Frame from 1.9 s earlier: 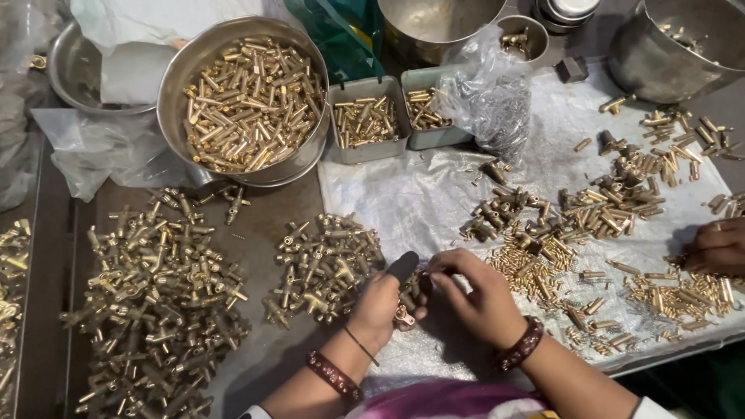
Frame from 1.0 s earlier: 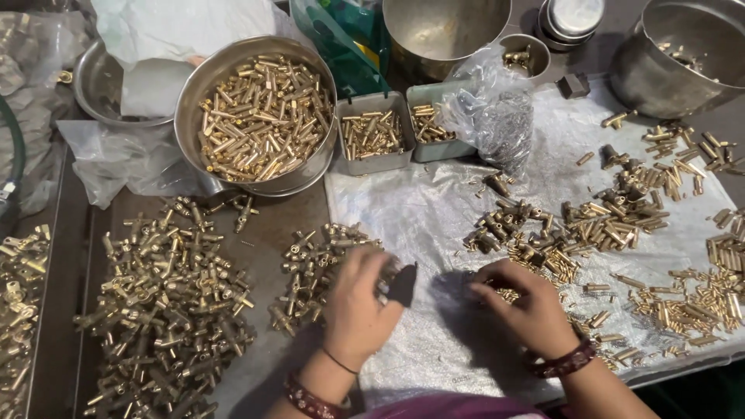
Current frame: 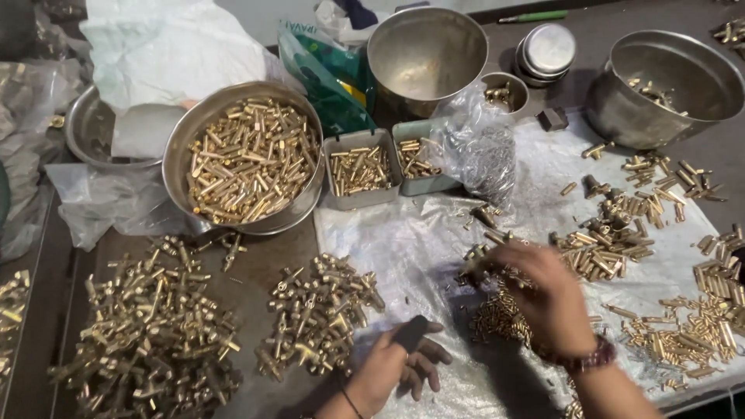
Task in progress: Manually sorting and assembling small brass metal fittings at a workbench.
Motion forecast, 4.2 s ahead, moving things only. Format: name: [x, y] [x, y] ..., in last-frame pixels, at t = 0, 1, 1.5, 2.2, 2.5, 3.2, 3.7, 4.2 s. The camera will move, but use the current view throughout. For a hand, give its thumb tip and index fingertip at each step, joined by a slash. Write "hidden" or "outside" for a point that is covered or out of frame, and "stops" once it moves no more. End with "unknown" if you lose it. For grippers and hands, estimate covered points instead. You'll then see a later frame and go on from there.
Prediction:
brass valve fitting: [475, 268] [429, 352] [433, 344] [438, 337] [437, 341] [406, 314] [438, 328] [438, 324]
left hand: [421, 338]/[443, 334] [428, 377]/[445, 346] [443, 364]/[449, 336] [455, 356]/[461, 334] [442, 362]/[453, 338] [413, 335]/[420, 307] [440, 351]/[456, 324] [436, 349]/[452, 321]
right hand: [502, 278]/[495, 254] [453, 346]/[448, 332] [500, 324]/[508, 307] [508, 339]/[505, 319] [473, 342]/[466, 329] [495, 322]/[487, 302] [469, 308]/[463, 295] [476, 305]/[470, 289]

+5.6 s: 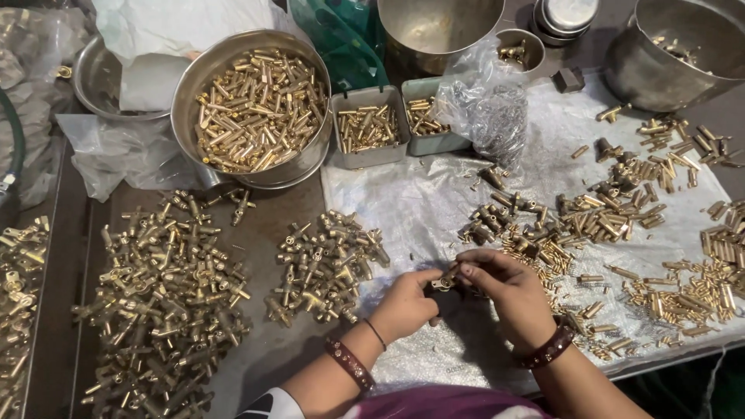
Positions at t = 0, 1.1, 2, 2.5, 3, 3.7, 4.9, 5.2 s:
left hand: [439, 305]/[454, 281] [438, 269]/[446, 293] [433, 268]/[443, 287] [435, 262]/[444, 285] [439, 261]/[444, 288] [425, 267]/[433, 277] [434, 291]/[446, 283] [436, 301]/[444, 277]
right hand: [469, 270]/[463, 257] [480, 284]/[481, 274] [471, 290]/[470, 278] [471, 286]/[468, 272] [471, 282]/[469, 270] [446, 289]/[449, 275] [534, 248]/[543, 235] [512, 264]/[522, 250]

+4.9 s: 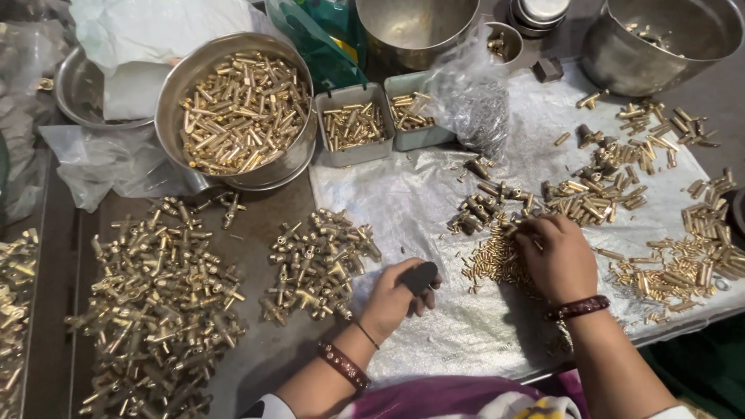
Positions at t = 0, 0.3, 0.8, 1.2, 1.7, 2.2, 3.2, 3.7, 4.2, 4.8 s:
electric screwdriver: hidden hidden hidden outside outside [63, 264] [530, 399] [547, 349] outside outside
brass valve fitting: [421, 283] [428, 274] [387, 283] [373, 275] stops
brass valve fitting: hidden hidden hidden hidden hidden hidden hidden [329, 315] [328, 348] [313, 374]
left hand: [426, 286]/[437, 277] [428, 295]/[434, 272] [383, 302]/[390, 256] [163, 266]/[137, 234] [4, 288]/outside unknown
right hand: [520, 238]/[528, 224] [499, 254]/[508, 240] [472, 280]/[478, 265] [452, 311]/[451, 298] [455, 315]/[454, 303] [439, 308]/[434, 292] [509, 407]/[472, 315] [519, 360]/[514, 289] outside/[435, 379] outside

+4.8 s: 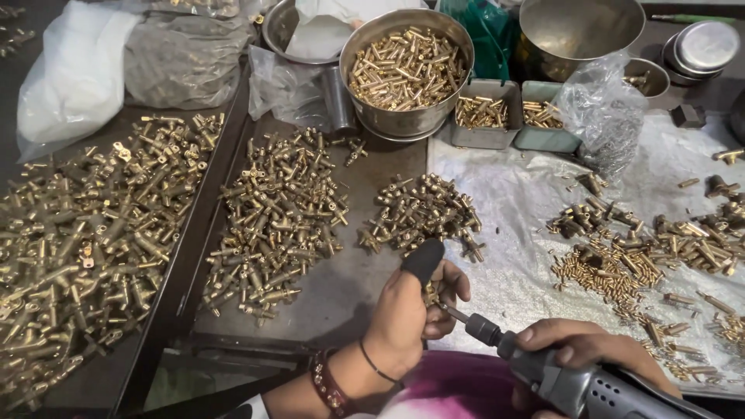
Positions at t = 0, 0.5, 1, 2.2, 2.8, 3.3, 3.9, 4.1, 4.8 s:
electric screwdriver: [588, 388] [623, 365] [603, 339] [578, 347] [575, 347] [561, 347] [554, 341] [553, 341] [569, 327]
brass valve fitting: hidden hidden hidden [371, 227] [223, 215] stops
brass valve fitting: hidden hidden hidden hidden hidden hidden [381, 241] [381, 246] [425, 265]
left hand: [435, 252]/[450, 279] [442, 255]/[466, 283] [428, 255]/[456, 275] [354, 259]/[373, 234] [316, 198]/[319, 180] [361, 243]/[357, 236] [358, 250]/[377, 231] [379, 259]/[386, 234] [427, 239]/[442, 263]
right hand: [537, 404]/[560, 351] [589, 382]/[588, 316] [586, 337]/[567, 299] [539, 360]/[544, 309] [519, 357]/[531, 312] [515, 360]/[528, 313] [511, 354]/[521, 311] [510, 358]/[521, 313] [524, 342]/[547, 295]

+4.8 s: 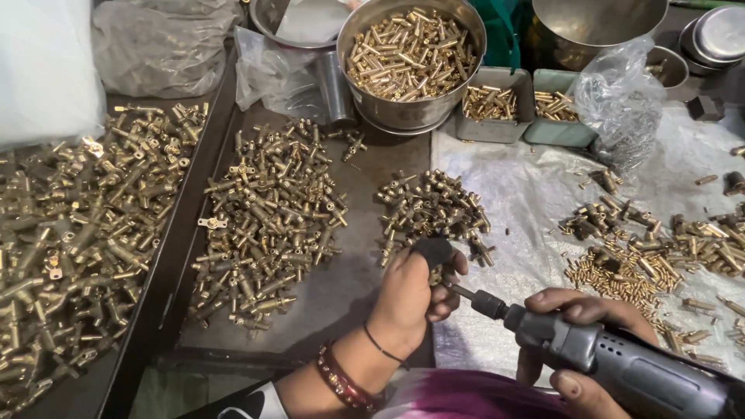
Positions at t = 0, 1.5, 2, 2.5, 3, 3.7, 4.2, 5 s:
electric screwdriver: [611, 358] [590, 368] [602, 365] [611, 373] [617, 372] [624, 380] [613, 374] [585, 372]
brass valve fitting: hidden hidden [432, 248] [447, 293] [448, 289] [450, 293] hidden hidden
left hand: [441, 249]/[458, 274] [391, 265]/[382, 233] [421, 260]/[432, 223] [453, 262]/[465, 287] [438, 245]/[468, 279] [439, 272]/[465, 255] [315, 192]/[314, 172] [388, 256]/[390, 231]
right hand: [552, 365]/[575, 312] [530, 379]/[542, 328] [536, 370]/[551, 321] [543, 380]/[564, 325] [551, 383]/[567, 324] [553, 392]/[564, 327] [545, 383]/[561, 325] [521, 386]/[533, 334]

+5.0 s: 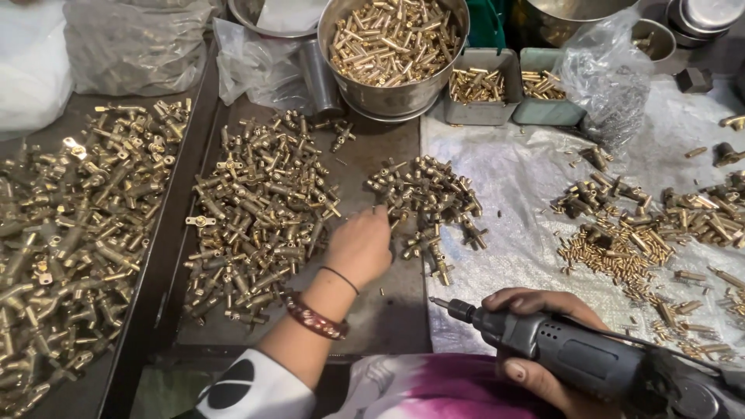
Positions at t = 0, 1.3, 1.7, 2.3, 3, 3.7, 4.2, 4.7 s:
electric screwdriver: [570, 349] [607, 356] [590, 388] [583, 401] [563, 392] [565, 384] [577, 372] [586, 366]
brass valve fitting: [393, 221] [435, 279] [435, 287] [439, 297] hidden hidden hidden hidden
brass valve fitting: hidden hidden hidden hidden hidden [407, 254] [427, 275] [441, 279]
left hand: [374, 246]/[376, 221] [436, 243]/[458, 273] [446, 257]/[464, 277] [455, 266]/[473, 290] [400, 266]/[394, 238] [393, 271]/[401, 250] [435, 249]/[441, 268] [450, 249]/[466, 275]
right hand: [508, 367]/[518, 315] [541, 371]/[553, 309] [519, 394]/[537, 339] [515, 407]/[527, 362] [497, 403]/[516, 350] [498, 399]/[515, 344] [524, 381]/[544, 309] [526, 378]/[543, 313]

